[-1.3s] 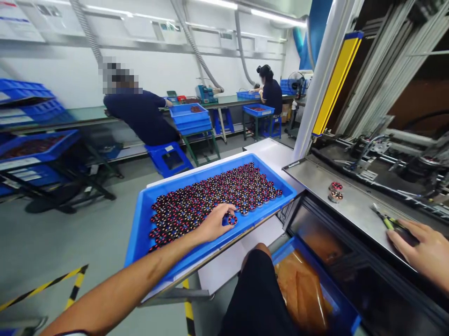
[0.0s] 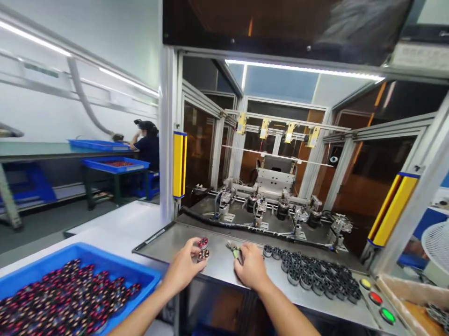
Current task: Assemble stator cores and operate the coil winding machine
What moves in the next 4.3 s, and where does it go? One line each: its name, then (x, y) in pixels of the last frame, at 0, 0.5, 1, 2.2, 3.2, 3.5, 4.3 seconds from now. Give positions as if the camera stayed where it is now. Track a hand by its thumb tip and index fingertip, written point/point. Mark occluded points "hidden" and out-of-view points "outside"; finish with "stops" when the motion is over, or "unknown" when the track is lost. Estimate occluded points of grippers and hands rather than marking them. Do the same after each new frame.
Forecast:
wound stator with copper coils and loose leads: (203, 255) (177, 324) outside outside outside outside outside
green-handled cutting pliers: (236, 252) (237, 256) (234, 264) stops
left hand: (206, 258)/(204, 241) outside/(178, 309) outside outside outside outside outside
right hand: (235, 257)/(240, 251) (229, 273)/(230, 268) outside outside outside outside outside

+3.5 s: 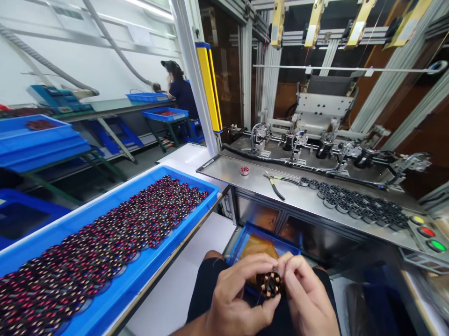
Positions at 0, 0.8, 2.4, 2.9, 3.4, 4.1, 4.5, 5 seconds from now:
wound stator with copper coils and loose leads: (270, 284) (260, 269) (266, 285) (272, 284) (272, 280) (271, 268) (270, 287) (274, 279)
left hand: (275, 294)/(277, 269) (268, 283)/(267, 253) (269, 309)/(277, 270) (282, 320)/(282, 271) (281, 300)/(268, 271) (257, 286)/(273, 266) (253, 306)/(270, 267) (283, 314)/(270, 274)
right hand: (288, 275)/(284, 286) (280, 284)/(279, 274) (288, 301)/(286, 279) (292, 298)/(286, 303) (289, 287)/(285, 290) (290, 278)/(284, 286) (291, 284)/(284, 292) (291, 278)/(288, 293)

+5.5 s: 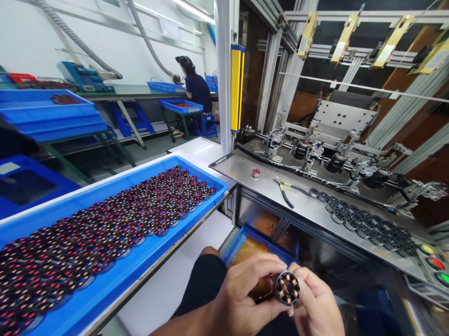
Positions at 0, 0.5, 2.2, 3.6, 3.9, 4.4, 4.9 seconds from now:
wound stator with copper coils and loose leads: (288, 287) (290, 302) (289, 280) (306, 287) (299, 270) (297, 271) (300, 288)
left hand: (289, 303)/(294, 273) (273, 281)/(292, 277) (284, 313)/(283, 267) (308, 319)/(306, 275) (299, 294)/(294, 266) (297, 296)/(294, 269) (313, 329)/(303, 273)
right hand: (299, 280)/(291, 298) (310, 301)/(303, 305) (314, 282)/(311, 294) (330, 282)/(327, 296) (322, 282)/(317, 301) (328, 283)/(297, 289) (304, 300)/(312, 282)

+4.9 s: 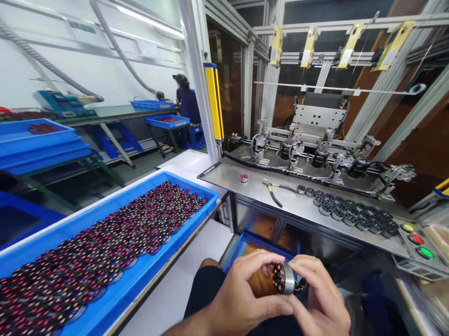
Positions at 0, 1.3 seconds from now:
wound stator with copper coils and loose leads: (283, 278) (277, 298)
left hand: (293, 313)/(285, 264) (276, 310)/(297, 286)
right hand: (288, 289)/(291, 270) (291, 291)/(295, 304)

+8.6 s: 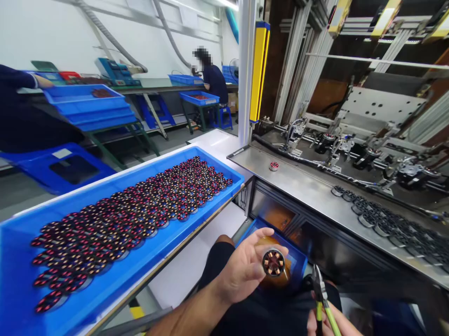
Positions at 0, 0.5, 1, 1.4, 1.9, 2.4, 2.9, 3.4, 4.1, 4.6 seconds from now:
wound stator with copper coils and loose leads: (273, 262) (198, 248) (170, 222) hidden hidden hidden hidden hidden hidden hidden
wound stator with red coils: (274, 166) (274, 166) (274, 166) (274, 166) (274, 170) (278, 190) (305, 265) (307, 276) (309, 284) (306, 285)
left hand: (264, 275)/(271, 234) (201, 256)/(198, 226) (173, 230)/(176, 216) (188, 203)/(185, 185) (282, 162)/(280, 160) (286, 198)/(280, 170) (311, 284)/(322, 254) (324, 301)/(327, 258) (315, 311)/(325, 259) (319, 317)/(316, 251)

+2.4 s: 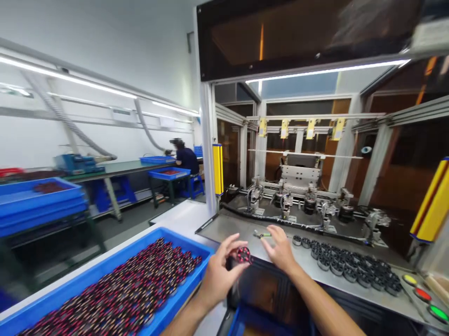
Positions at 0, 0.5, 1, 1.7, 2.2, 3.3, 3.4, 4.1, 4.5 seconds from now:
wound stator with red coils: (241, 255) (267, 331) outside outside outside outside outside outside outside
left hand: (245, 262)/(237, 236) outside/(258, 302) outside/(262, 304) outside/(269, 309) outside/(264, 305) outside/(286, 331) outside/(285, 335) outside/(280, 335) outside
right hand: (261, 241)/(264, 234) (281, 334)/outside outside outside outside outside outside outside outside

